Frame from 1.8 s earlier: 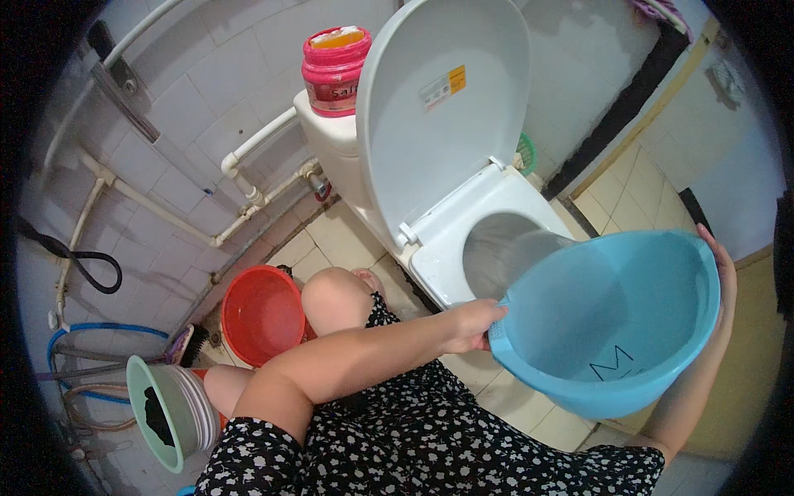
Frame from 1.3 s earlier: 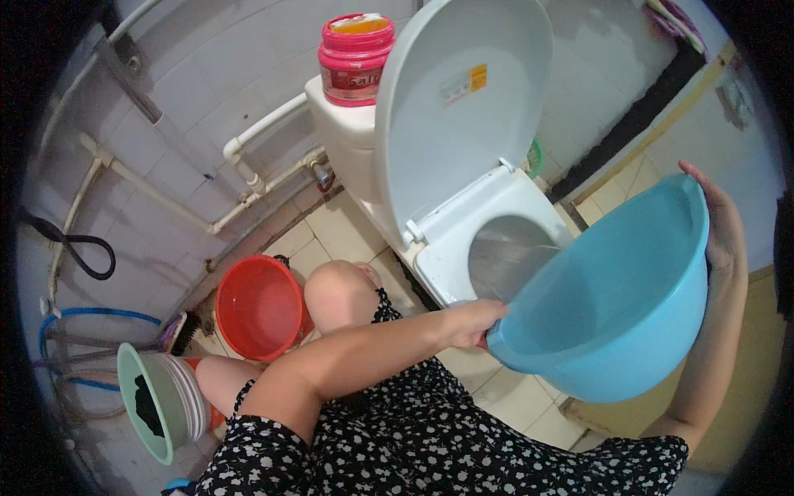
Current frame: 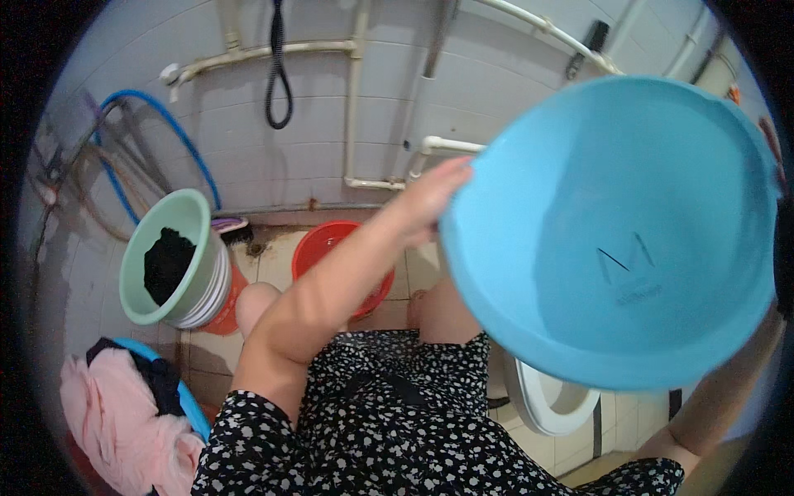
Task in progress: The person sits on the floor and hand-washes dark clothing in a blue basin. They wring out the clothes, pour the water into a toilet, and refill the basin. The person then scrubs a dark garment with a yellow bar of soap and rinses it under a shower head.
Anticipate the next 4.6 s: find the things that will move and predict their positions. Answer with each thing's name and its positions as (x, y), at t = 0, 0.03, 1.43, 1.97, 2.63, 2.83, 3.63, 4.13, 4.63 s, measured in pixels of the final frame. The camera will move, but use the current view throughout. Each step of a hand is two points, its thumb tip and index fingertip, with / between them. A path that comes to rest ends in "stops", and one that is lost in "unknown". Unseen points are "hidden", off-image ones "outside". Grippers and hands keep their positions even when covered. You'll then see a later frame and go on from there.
light blue plastic basin marked M: (610, 236) (585, 215) (321, 244) (307, 240) (320, 244) (324, 243) (321, 263) stops
left hand: (478, 167)/(488, 162) (449, 162)/(459, 157) (294, 242)/(272, 220) (301, 225)/(289, 206) (280, 263)/(264, 241) (283, 266)/(263, 244) (300, 275)/(289, 258) (304, 253)/(304, 239) (171, 323)/(162, 305)

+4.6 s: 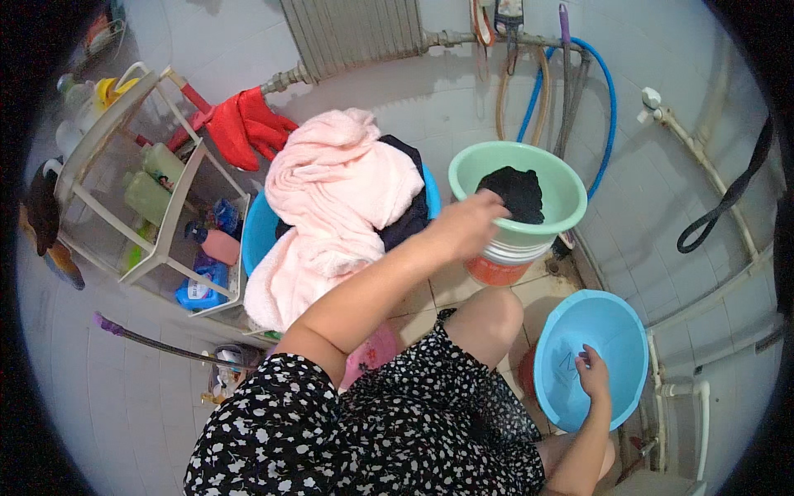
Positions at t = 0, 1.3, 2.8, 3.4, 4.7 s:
dark navy garment: (407, 211) (398, 250) (632, 198) (657, 376) (644, 268)
left hand: (492, 234)/(502, 218) (403, 242)/(414, 221) (596, 24)/(636, 39) (694, 254)/(669, 241) (701, 145)/(732, 186)
right hand: (577, 361)/(584, 346) (575, 374)/(583, 361) (561, 365)/(625, 328) (700, 427)/(704, 408) (597, 358)/(612, 340)

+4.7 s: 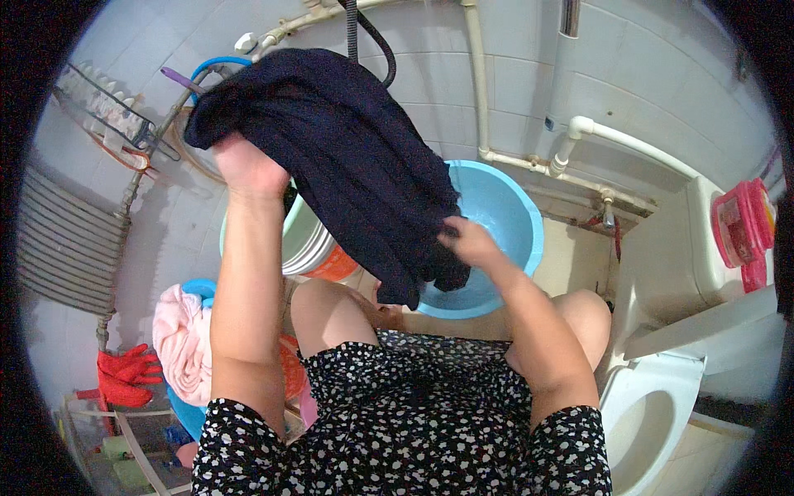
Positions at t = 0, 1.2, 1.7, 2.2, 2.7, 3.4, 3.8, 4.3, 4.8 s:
dark navy garment: (354, 167) (466, 210) (458, 249) (453, 253) (453, 253) (445, 253) (454, 245) (468, 253) (459, 247)
pale pink towel: (184, 341) (184, 341) (184, 341) (205, 354) (149, 333) (220, 333) stops
left hand: (206, 105)/(250, 70) (439, 146)/(459, 147) (400, 250)/(394, 222) (256, 359)/(234, 332) (122, 343)/(111, 349) (364, 290)/(359, 255) (478, 289)/(487, 251) (461, 248)/(459, 237) (441, 222)/(428, 199)
right hand: (443, 242)/(443, 216) (530, 188)/(522, 164) (467, 213)/(463, 193) (443, 237)/(435, 221) (451, 235)/(445, 222) (459, 237)/(458, 223) (500, 233)/(505, 218) (515, 226)/(521, 211) (511, 224)/(516, 210)

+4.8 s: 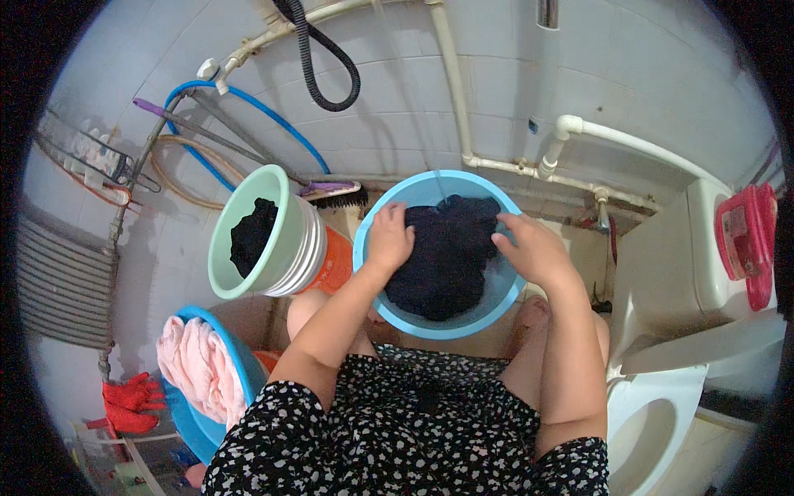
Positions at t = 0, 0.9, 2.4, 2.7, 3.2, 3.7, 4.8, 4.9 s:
left hand: (420, 231)/(405, 207) (407, 236)/(406, 210) (452, 292)/(457, 248) (445, 290)/(460, 252) (442, 286)/(447, 245) (438, 285)/(451, 254) (447, 277)/(459, 257) (441, 247)/(444, 223)

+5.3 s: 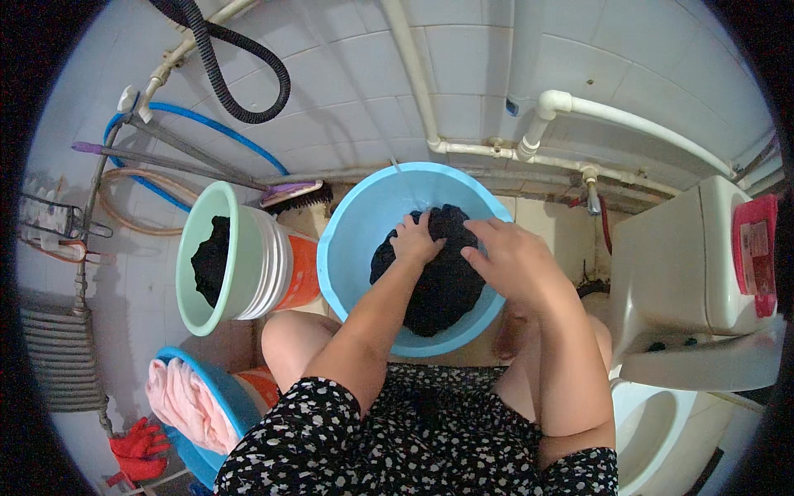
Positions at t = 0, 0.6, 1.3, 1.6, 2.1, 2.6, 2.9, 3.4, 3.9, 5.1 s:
dark navy garment: (431, 273) (400, 242) (408, 264) (406, 252) (422, 273) (408, 262) (408, 254) (425, 265) (404, 248) (426, 277)
left hand: (441, 241)/(422, 212) (351, 219)/(366, 210) (449, 298)/(462, 278) (453, 276)/(463, 254) (394, 216)/(408, 216) (349, 211)/(353, 203) (431, 314)/(445, 300) (413, 239)/(419, 237) (281, 155)/(298, 138) (404, 262)/(417, 245)
right hand: (470, 250)/(476, 228) (463, 249)/(467, 227) (469, 253)/(471, 231) (470, 255)/(470, 232) (465, 251)/(469, 230) (469, 246)/(476, 229) (470, 249)/(476, 231) (474, 245)/(479, 226) (475, 238)/(483, 225) (466, 217)/(469, 203)

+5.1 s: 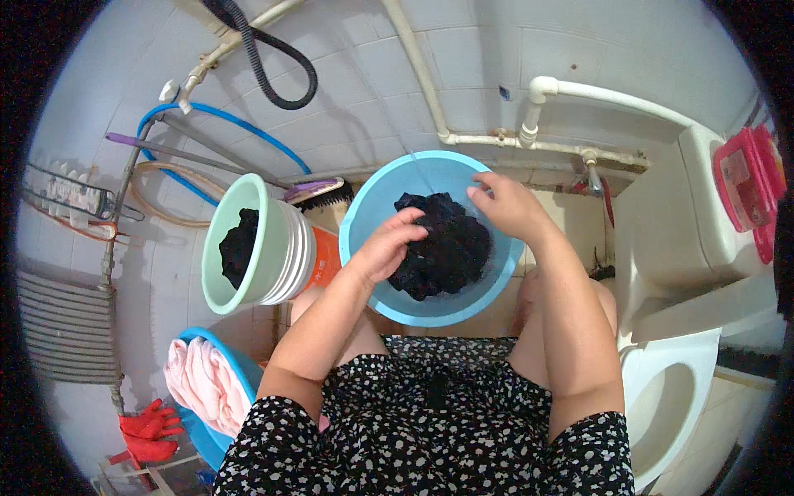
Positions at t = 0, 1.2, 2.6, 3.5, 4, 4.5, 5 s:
dark navy garment: (440, 246) (408, 245) (415, 225) (392, 234) (406, 237) (412, 247) (403, 236)
left hand: (420, 231)/(431, 218) (403, 193)/(420, 179) (359, 167)/(382, 166) (350, 169)/(371, 171) (380, 193)/(390, 179) (427, 217)/(432, 202) (374, 182)/(404, 176)
right hand: (473, 190)/(477, 181) (399, 204)/(403, 174) (476, 139)/(445, 156) (446, 229)/(423, 188) (459, 181)/(457, 171) (438, 207)/(432, 187) (428, 194)/(428, 176)

